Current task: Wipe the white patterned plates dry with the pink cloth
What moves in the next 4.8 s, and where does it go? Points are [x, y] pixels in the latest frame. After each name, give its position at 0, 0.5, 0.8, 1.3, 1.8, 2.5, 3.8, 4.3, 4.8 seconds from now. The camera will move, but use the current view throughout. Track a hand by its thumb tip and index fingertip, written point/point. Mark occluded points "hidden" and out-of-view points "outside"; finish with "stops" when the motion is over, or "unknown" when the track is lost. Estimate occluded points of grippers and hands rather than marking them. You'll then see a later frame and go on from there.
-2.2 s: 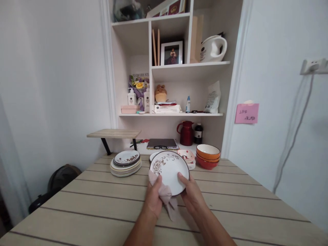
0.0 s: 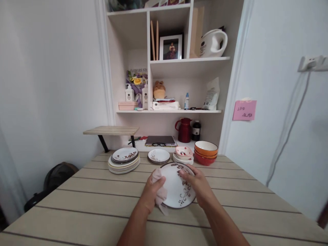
white floral plate with dark rim: [176, 185] [172, 178] [172, 175] [172, 180] [174, 185] [174, 176] [174, 183] [174, 172] [173, 176]
pink cloth: [160, 191] [160, 189] [163, 191] [157, 188] [158, 189] [164, 190] [158, 190] [167, 191] [160, 188]
left hand: [166, 177]/[166, 171] [161, 172]/[163, 168] [163, 173]/[163, 168] [162, 174]/[159, 169] [165, 177]/[163, 172] [162, 172]/[165, 166] [163, 175]/[163, 169] [165, 173]/[166, 166] [164, 176]/[159, 169]
right hand: [181, 172]/[179, 167] [181, 169]/[183, 165] [181, 168]/[183, 163] [180, 173]/[179, 164] [179, 175]/[177, 166] [185, 167]/[186, 161] [181, 170]/[180, 164] [186, 167]/[188, 161] [184, 169]/[185, 161]

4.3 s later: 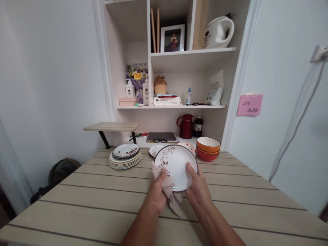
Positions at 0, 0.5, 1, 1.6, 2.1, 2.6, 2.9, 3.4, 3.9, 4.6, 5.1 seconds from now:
white floral plate with dark rim: [175, 168] [174, 171] [176, 176] [174, 179] [175, 185] [163, 178] [166, 176] [167, 173] [170, 182] [172, 186] [171, 185]
pink cloth: [168, 187] [160, 183] [161, 183] [160, 186] [161, 187] [149, 168] [163, 172] [167, 176] [170, 190] [169, 180] [176, 188]
left hand: [166, 168]/[167, 162] [164, 171]/[160, 165] [167, 172]/[164, 166] [166, 171]/[164, 169] [160, 169]/[161, 175] [150, 165]/[148, 161] [169, 184]/[163, 158] [163, 184]/[169, 168] [167, 194]/[177, 186] [167, 181]/[171, 170] [178, 198]/[178, 195]
right hand: [187, 162]/[189, 157] [185, 164]/[186, 157] [184, 165]/[184, 159] [183, 173]/[179, 170] [179, 171]/[176, 170] [170, 168]/[167, 168] [173, 167]/[170, 167] [177, 163]/[174, 163] [181, 170]/[175, 172] [185, 175]/[173, 175] [183, 175]/[173, 176]

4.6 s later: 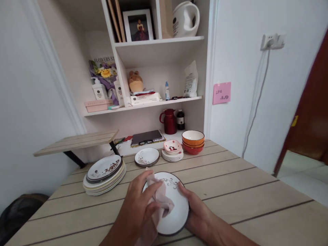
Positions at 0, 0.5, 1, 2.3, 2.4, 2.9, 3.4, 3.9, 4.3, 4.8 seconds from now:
white floral plate with dark rim: [166, 202] [164, 201] [166, 200] [169, 195] stops
pink cloth: [160, 201] [170, 202] [163, 201] [161, 201] [162, 199] [162, 200] [168, 197] [163, 196] [162, 199] [169, 195]
left hand: [158, 203]/[161, 185] [174, 213]/[173, 210] [166, 215]/[168, 195] [156, 195]/[164, 188] [161, 205]/[168, 197] [153, 189]/[162, 180] [160, 193]/[171, 182] [168, 206]/[173, 195] [156, 185]/[162, 177] [167, 194]/[174, 184]
right hand: [177, 184]/[164, 187] [176, 184]/[164, 188] [176, 184]/[168, 183] [179, 179]/[168, 181] [179, 179]/[168, 181] [178, 179]/[169, 179] stops

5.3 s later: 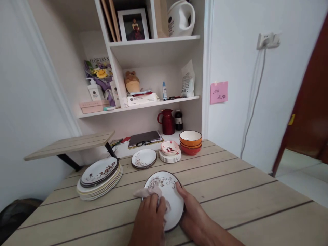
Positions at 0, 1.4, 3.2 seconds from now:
white floral plate with dark rim: [163, 200] [167, 176] [149, 165]
pink cloth: [153, 195] [161, 203] [162, 195]
left hand: [156, 216]/[165, 200] [149, 207]/[157, 199] [163, 212]/[164, 206]
right hand: [174, 183]/[168, 182] [172, 170]/[175, 165] [157, 160]/[157, 161]

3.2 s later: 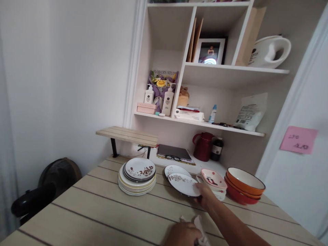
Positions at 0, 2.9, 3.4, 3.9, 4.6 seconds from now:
white floral plate with dark rim: [184, 184] [182, 172] stops
white floral plate with dark rim: [140, 168] [142, 169] [152, 167] [180, 169] [209, 202]
right hand: [194, 183]/[193, 184] [151, 169]/[152, 170] [160, 164]/[158, 166] [189, 175]/[190, 172] [222, 203]/[220, 204]

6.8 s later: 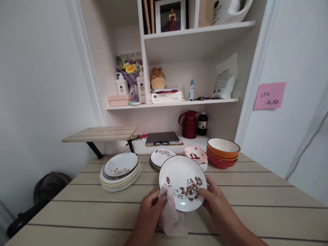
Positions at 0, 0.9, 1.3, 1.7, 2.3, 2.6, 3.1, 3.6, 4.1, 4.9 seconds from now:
pink cloth: [171, 215] [171, 215] [171, 215] [159, 205] [155, 192] [181, 197] [190, 200] [169, 185] [159, 179] [153, 185]
white floral plate with dark rim: [183, 183] [184, 188] [184, 186] [186, 185] [184, 185] [181, 187] [174, 196] [181, 189] [175, 197] [178, 195]
left hand: [167, 196]/[170, 192] [167, 194]/[170, 193] [166, 193]/[166, 188] [150, 185]/[149, 183] [150, 194]/[146, 180] [174, 219]/[183, 196] [201, 245]/[198, 207] [173, 206]/[178, 199] [167, 198]/[169, 185] [170, 201]/[167, 181]
right hand: [196, 189]/[195, 176] [195, 179]/[182, 182] [198, 180]/[184, 180] [199, 179]/[186, 177] [199, 178]/[184, 177] [197, 180]/[181, 181] [192, 186]/[177, 187] [196, 181]/[180, 181] [191, 186]/[176, 187] [191, 188]/[179, 185]

